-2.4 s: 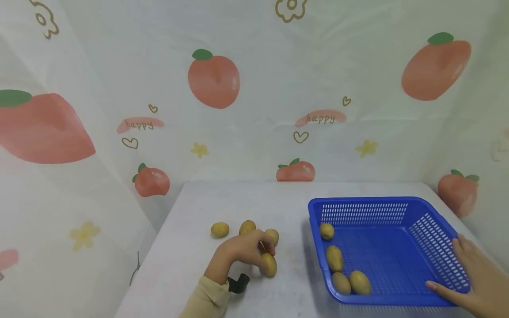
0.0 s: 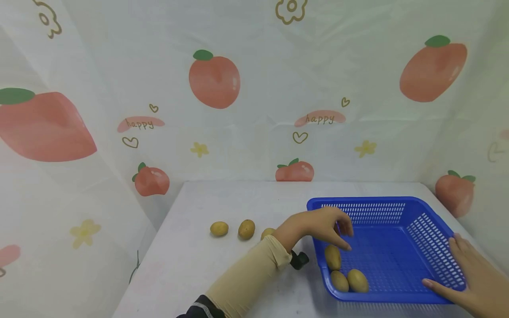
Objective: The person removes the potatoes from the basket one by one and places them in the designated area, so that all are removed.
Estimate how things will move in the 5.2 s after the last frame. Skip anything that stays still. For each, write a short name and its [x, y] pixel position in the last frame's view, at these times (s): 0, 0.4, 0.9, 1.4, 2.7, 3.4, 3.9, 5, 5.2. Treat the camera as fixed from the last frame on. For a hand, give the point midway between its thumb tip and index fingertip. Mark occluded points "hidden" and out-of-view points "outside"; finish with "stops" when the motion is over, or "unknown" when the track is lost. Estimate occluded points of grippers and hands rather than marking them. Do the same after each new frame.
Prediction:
elongated yellow potato: [332, 258] [332, 258] [332, 259] [332, 260] [332, 260] [332, 260] [335, 260] [349, 258] [349, 255]
left hand: [349, 247] [347, 250] [342, 262] [337, 263] [340, 264] [340, 263] [345, 263] [354, 263] [355, 260]

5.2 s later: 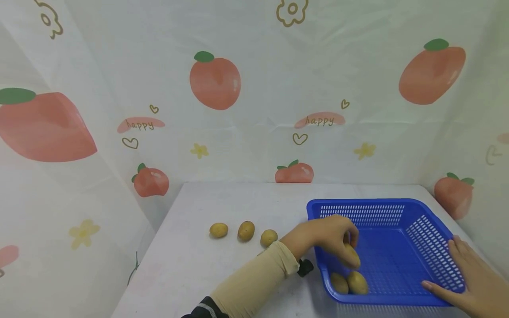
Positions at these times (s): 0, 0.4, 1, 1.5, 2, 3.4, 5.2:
elongated yellow potato: [349, 256] [345, 250] [329, 244] [310, 241] [291, 240] [251, 247] [250, 255]
left hand: [354, 261] [349, 256] [331, 248] [312, 246] [291, 244] [249, 249] [248, 257]

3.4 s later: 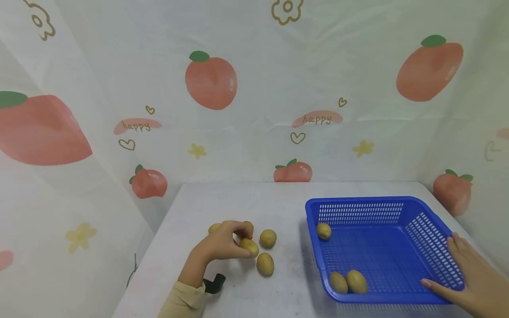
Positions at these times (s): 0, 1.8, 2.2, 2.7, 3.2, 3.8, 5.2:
elongated yellow potato: [249, 247] [248, 256] stops
left hand: [247, 250] [247, 258] [247, 258] [246, 259] [246, 258] [247, 252] [260, 244]

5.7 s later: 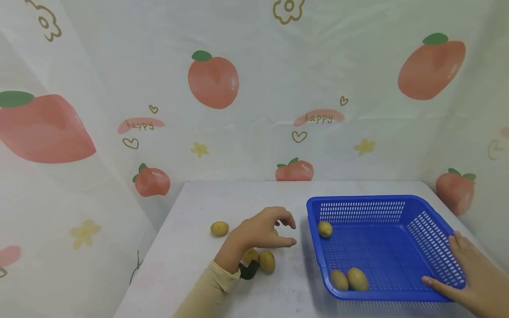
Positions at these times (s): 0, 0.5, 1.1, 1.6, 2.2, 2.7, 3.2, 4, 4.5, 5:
left hand: [293, 239] [330, 250] [358, 270] [364, 279] [364, 283] [363, 283] [363, 284] [362, 286] [363, 286] [367, 284]

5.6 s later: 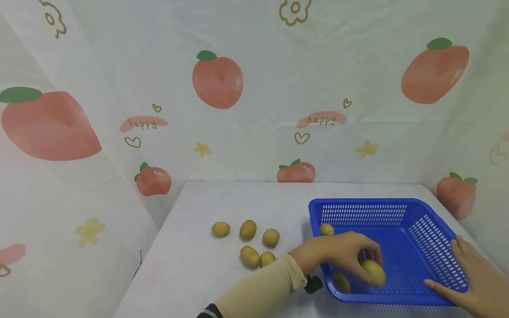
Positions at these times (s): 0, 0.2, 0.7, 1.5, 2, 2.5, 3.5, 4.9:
plump yellow potato: [373, 273] [368, 266] [349, 254] [315, 246] [283, 239] [256, 236] [228, 236] [221, 249]
left hand: [376, 278] [372, 271] [352, 260] [316, 250] [284, 244] [256, 239] [226, 240] [214, 250]

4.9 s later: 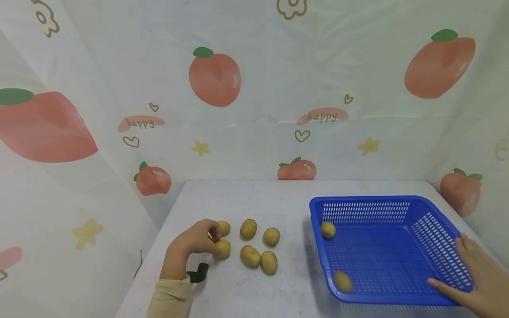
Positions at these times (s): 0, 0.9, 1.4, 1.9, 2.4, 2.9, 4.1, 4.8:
left hand: [214, 250] [213, 248] [217, 240] [236, 234] [279, 234] [327, 243] [359, 280] [350, 288]

